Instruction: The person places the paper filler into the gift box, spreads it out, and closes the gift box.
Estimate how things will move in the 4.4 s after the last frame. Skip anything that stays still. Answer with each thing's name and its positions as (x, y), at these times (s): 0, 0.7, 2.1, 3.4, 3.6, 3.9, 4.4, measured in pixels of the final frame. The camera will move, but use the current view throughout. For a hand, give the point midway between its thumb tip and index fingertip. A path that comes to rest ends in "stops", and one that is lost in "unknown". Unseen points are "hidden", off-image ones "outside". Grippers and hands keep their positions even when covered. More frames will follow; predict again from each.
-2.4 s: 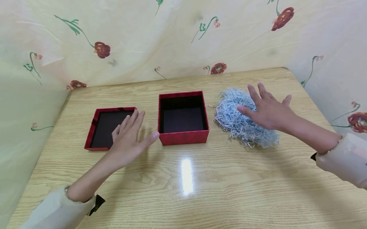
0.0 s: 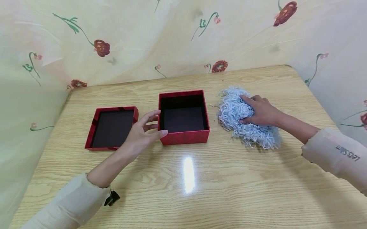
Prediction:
light blue shredded paper filler: (247, 120) (248, 119) (267, 99) (251, 69) (243, 71) (234, 71) (216, 83)
right hand: (246, 109) (250, 110) (273, 82) (254, 51) (245, 52) (234, 54) (216, 67)

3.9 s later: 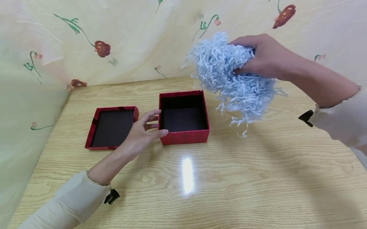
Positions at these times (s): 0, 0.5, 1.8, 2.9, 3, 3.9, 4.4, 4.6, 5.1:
light blue shredded paper filler: (233, 78) (215, 90) (187, 109) (180, 116) stops
right hand: (234, 60) (215, 73) (187, 95) (181, 112) (181, 112) (176, 104) (171, 113) (172, 114) (172, 117)

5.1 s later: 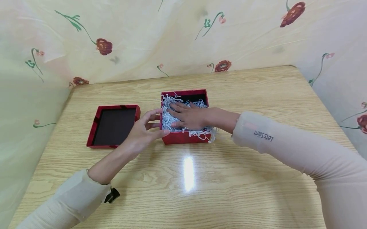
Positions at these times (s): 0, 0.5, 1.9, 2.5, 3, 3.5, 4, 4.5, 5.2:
right hand: (174, 118) (180, 109) (191, 118) (183, 118) (198, 103) (209, 115) (199, 123) (190, 119) (180, 106)

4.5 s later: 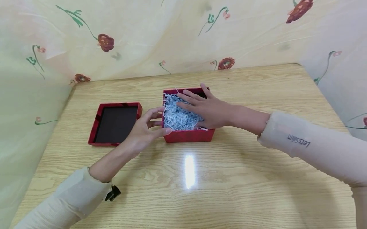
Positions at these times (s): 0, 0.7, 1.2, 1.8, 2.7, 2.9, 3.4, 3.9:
right hand: (192, 116) (182, 103) (176, 115) stops

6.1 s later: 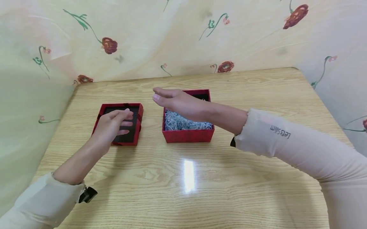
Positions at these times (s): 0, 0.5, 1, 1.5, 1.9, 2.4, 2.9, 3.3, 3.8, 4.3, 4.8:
left hand: (136, 111) (131, 110) (125, 110) (107, 109) (97, 109) (95, 114) (97, 116) (99, 117) stops
right hand: (159, 93) (151, 98) (145, 107) (138, 118) (136, 126) (135, 126) (135, 128) (134, 130) (130, 128) (134, 128) (129, 129)

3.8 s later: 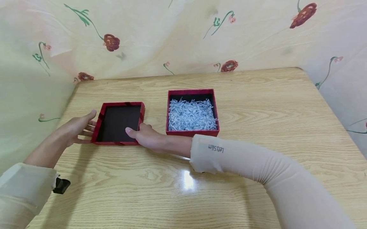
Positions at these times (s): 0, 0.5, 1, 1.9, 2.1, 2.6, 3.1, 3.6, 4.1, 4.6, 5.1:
red gift box lid with black lining: (118, 123) (118, 123) (117, 124) (115, 118) (115, 117) (116, 104) (119, 95) (129, 88) (147, 78) (171, 77) (187, 77)
left hand: (102, 118) (102, 118) (101, 117) (98, 113) (98, 112) (98, 102) (100, 96) (107, 87) (126, 79) (151, 78) (167, 79)
right hand: (133, 128) (137, 128) (131, 129) (130, 125) (129, 123) (131, 107) (138, 97) (154, 93) (175, 87) (202, 86) (218, 87)

